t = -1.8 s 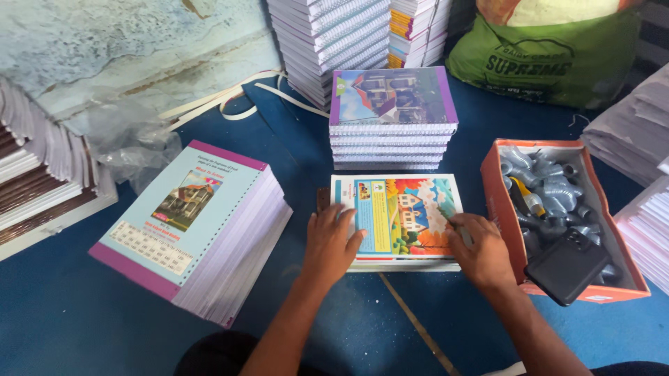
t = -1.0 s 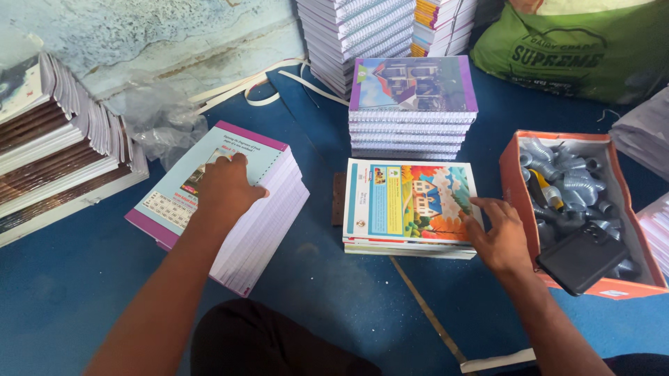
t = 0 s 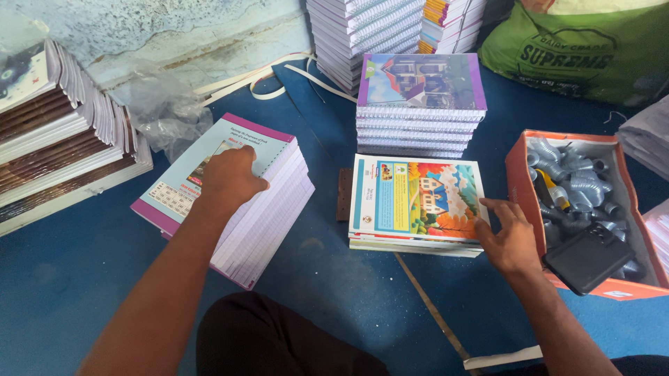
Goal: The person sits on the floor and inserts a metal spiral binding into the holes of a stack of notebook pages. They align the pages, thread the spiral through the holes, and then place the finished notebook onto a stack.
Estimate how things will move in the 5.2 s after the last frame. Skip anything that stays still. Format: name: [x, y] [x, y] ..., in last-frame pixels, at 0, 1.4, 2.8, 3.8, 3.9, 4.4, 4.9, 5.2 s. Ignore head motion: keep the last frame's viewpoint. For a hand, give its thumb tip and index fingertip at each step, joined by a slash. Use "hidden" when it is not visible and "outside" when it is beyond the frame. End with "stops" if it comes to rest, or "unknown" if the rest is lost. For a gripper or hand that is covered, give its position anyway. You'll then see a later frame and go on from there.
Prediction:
purple-covered punched notebook: [213, 178] [209, 174] [208, 172] [205, 172] [205, 172] [201, 172] [196, 168] [204, 172]
left hand: [264, 186]/[251, 159] [271, 194]/[268, 169] [266, 193]/[270, 163] [262, 183]/[266, 154] [261, 183]/[266, 153] [254, 181]/[265, 148] [244, 170]/[243, 126] [258, 181]/[251, 153]
right hand: [478, 221]/[485, 201] [309, 183]/[304, 143] [312, 180]/[312, 144] [304, 179]/[286, 152] [305, 181]/[286, 154] [294, 176]/[295, 145] [289, 184]/[282, 166] [284, 187]/[267, 168]

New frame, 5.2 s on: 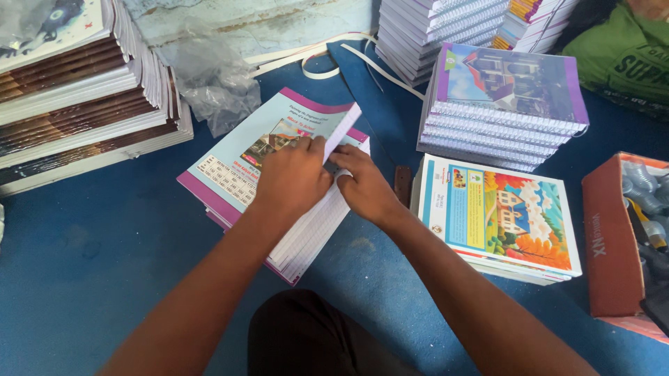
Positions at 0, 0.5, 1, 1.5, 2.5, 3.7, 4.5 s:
purple-covered punched notebook: [268, 155] [266, 156] [374, 116] [522, 191] [527, 273] [520, 267] [523, 268]
left hand: [320, 172]/[318, 140] [313, 149]/[313, 132] [383, 80]/[370, 71] [465, 171]/[467, 148] [463, 271]/[450, 235] [458, 263]/[448, 241] [459, 267]/[442, 239]
right hand: [344, 181]/[327, 157] [379, 174]/[366, 154] [434, 167]/[430, 150] [550, 213]/[550, 184] [545, 293]/[559, 269] [540, 289]/[552, 267] [540, 289]/[551, 267]

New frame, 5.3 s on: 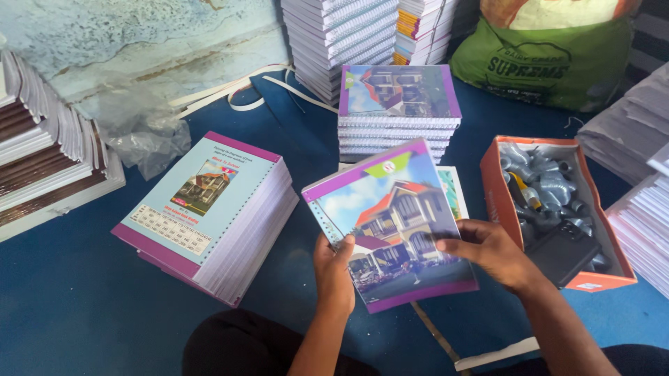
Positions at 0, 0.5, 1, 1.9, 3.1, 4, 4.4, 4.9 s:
purple-covered punched notebook: [391, 227] [380, 229] [377, 237] [417, 257] [415, 255] stops
left hand: [351, 237]/[349, 223] [341, 241]/[340, 229] [341, 250]/[340, 241] [336, 236]/[341, 236] [343, 261]/[337, 243] [358, 258]/[344, 240] [355, 257]/[344, 237] [352, 244]/[333, 217]
right hand: [443, 248]/[440, 239] [487, 233]/[438, 234] [426, 260]/[429, 235] [478, 264]/[472, 229] [468, 263]/[463, 248] [469, 261]/[466, 242] [463, 261]/[462, 240] [471, 248]/[483, 211]

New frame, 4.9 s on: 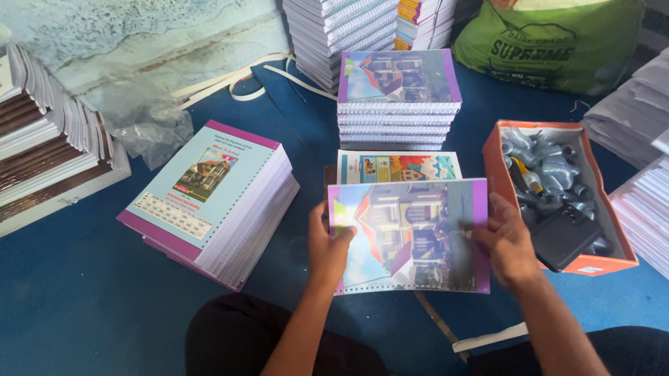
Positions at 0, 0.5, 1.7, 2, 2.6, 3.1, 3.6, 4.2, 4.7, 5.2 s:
purple-covered punched notebook: [410, 236] [419, 199] [412, 192] stops
spiral binding coil: hidden hidden hidden hidden hidden hidden [479, 238] [405, 272] [402, 272] [408, 273]
left hand: [353, 230]/[334, 204] [364, 187]/[353, 170] [364, 184]/[363, 174] [370, 178]/[356, 155] [405, 176]/[400, 151] [419, 196]/[418, 175] [405, 266]/[403, 249] [415, 274]/[411, 263] [413, 278]/[413, 266] [415, 280]/[409, 263]
right hand: [472, 234]/[485, 197] [479, 192]/[501, 164] [461, 188]/[463, 182] [463, 182]/[465, 176] [562, 186]/[570, 148] [559, 180]/[573, 164] [494, 250]/[495, 227] [420, 292]/[425, 257] [425, 288]/[415, 277] [439, 279]/[429, 279]

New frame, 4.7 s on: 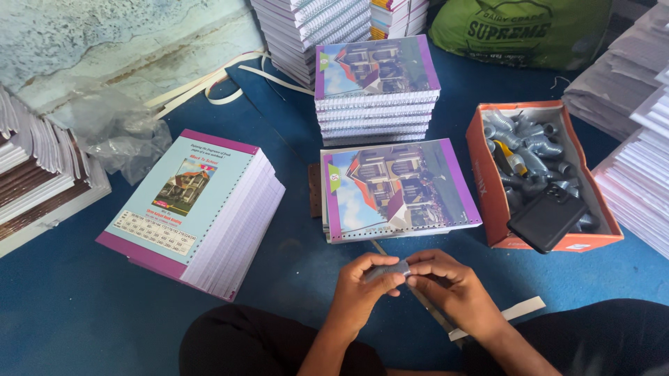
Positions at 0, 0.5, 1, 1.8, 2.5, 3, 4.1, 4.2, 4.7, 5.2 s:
spiral binding coil: [389, 270] [395, 270] [405, 259] [397, 243] [387, 238] [405, 249] [408, 269] [407, 268] [406, 271] [412, 267]
left hand: [400, 276]/[399, 263] [402, 277]/[396, 260] [371, 272]/[381, 271] [326, 241]/[333, 248] [258, 254]/[264, 261] [369, 254]/[373, 262] [410, 284]/[408, 270] [408, 283]/[408, 271] [408, 285]/[400, 266] [398, 279]/[394, 265]
right hand: [412, 285]/[402, 274] [426, 274]/[416, 274] [456, 241]/[447, 255] [491, 231]/[492, 238] [559, 236]/[559, 229] [459, 236]/[461, 250] [416, 277]/[416, 260] [418, 277]/[416, 260] [418, 280]/[412, 267] [445, 258]/[439, 261]

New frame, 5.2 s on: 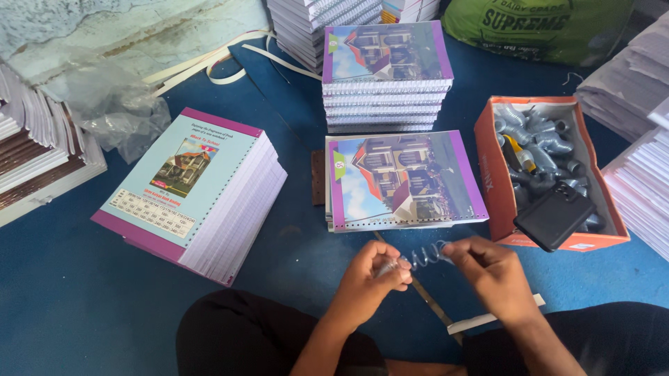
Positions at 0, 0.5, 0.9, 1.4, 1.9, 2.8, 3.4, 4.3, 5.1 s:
spiral binding coil: [418, 259] [417, 243] [406, 234] [421, 259] [418, 262] [424, 254] [419, 257] [409, 232] [422, 265]
left hand: [404, 270]/[400, 256] [365, 262]/[359, 258] [325, 247]/[316, 245] [406, 277]/[407, 276] [420, 280]/[415, 276] [404, 262]/[396, 259] [385, 260]/[385, 255] [308, 228]/[311, 239] [414, 274]/[410, 279]
right hand: [452, 252]/[445, 255] [481, 235]/[471, 242] [496, 229]/[488, 239] [447, 254]/[443, 256] [436, 259]/[432, 242] [465, 242]/[460, 250] [459, 243]/[454, 253] [515, 230]/[515, 236] [446, 249]/[446, 250]

